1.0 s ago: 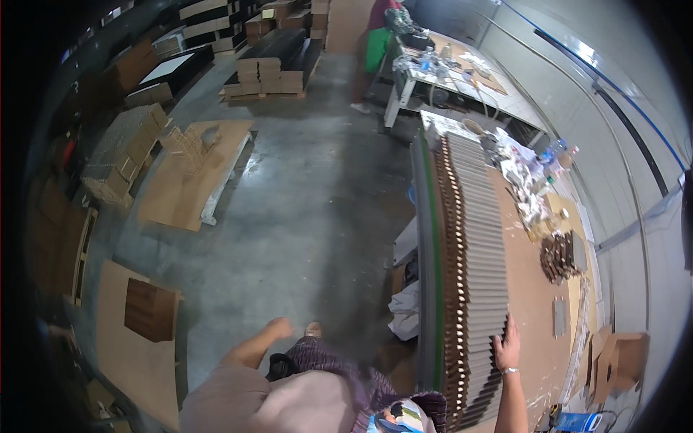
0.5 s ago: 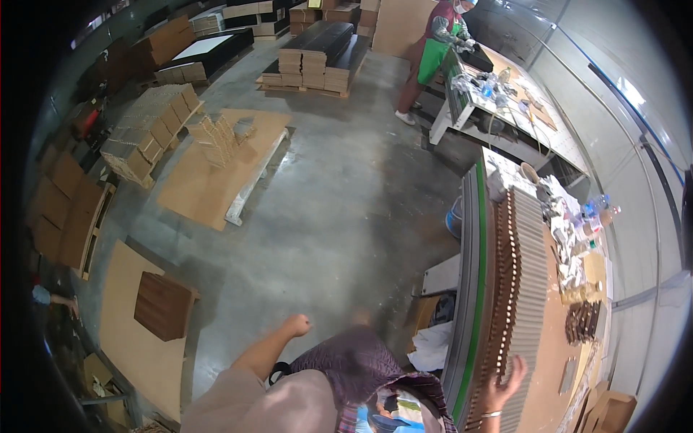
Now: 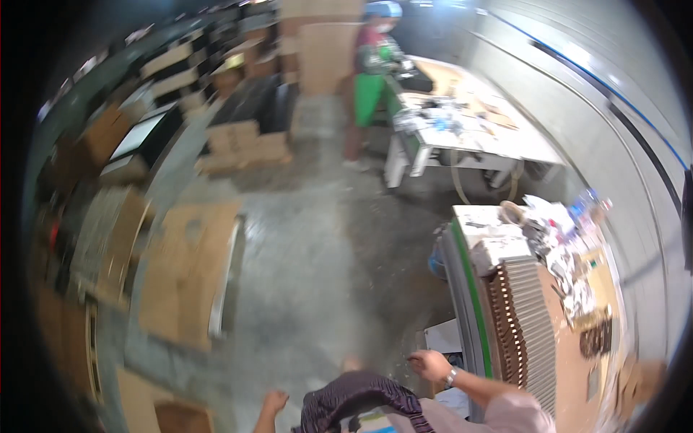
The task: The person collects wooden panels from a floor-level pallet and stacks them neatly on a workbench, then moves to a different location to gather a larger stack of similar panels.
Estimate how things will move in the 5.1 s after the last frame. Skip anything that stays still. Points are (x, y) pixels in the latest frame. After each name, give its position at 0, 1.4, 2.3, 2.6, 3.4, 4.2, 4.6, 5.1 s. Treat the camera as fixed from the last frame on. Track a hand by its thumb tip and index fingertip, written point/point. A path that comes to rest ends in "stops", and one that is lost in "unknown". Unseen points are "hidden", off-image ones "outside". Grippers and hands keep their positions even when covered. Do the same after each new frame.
left hand: (290, 393)/(287, 396) (277, 229)/(274, 229) (272, 215)/(270, 219) (267, 234)/(264, 236) (237, 223)/(237, 227) (218, 223)/(220, 225) (215, 234)/(216, 237) (198, 239)/(199, 246)
right hand: (414, 365)/(413, 359) (379, 210)/(381, 215) (363, 196)/(365, 200) (355, 202)/(357, 205) (351, 194)/(351, 196) (215, 190)/(216, 191) (215, 217)/(217, 217) (200, 233)/(202, 234)

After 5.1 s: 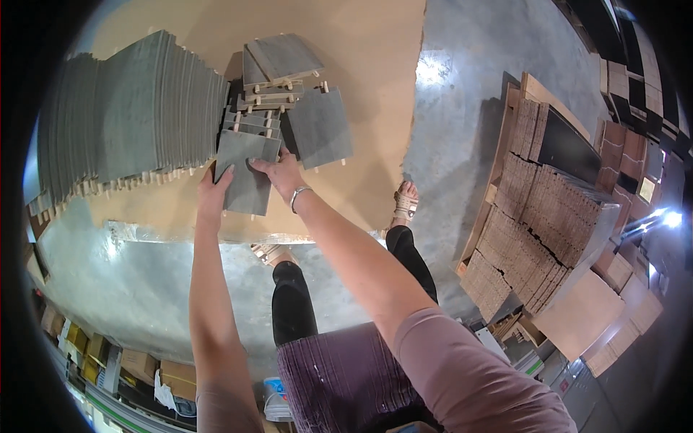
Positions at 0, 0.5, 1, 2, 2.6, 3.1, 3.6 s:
small stack of gray wooden panels with dowels: (300, 97) (303, 97) (297, 111) (321, 149) (336, 130) (337, 126) (376, 168)
left hand: (230, 167)/(223, 158) (290, 128)/(271, 105) (276, 59)/(262, 58) (286, 180)/(282, 172) (289, 149)/(293, 144) (294, 114)/(304, 121) (347, 164)/(335, 155)
right hand: (256, 159)/(269, 148) (329, 109)/(348, 95) (348, 93)/(337, 103) (352, 125)/(339, 126) (361, 105)/(347, 111) (363, 115)/(351, 114) (410, 170)/(397, 165)

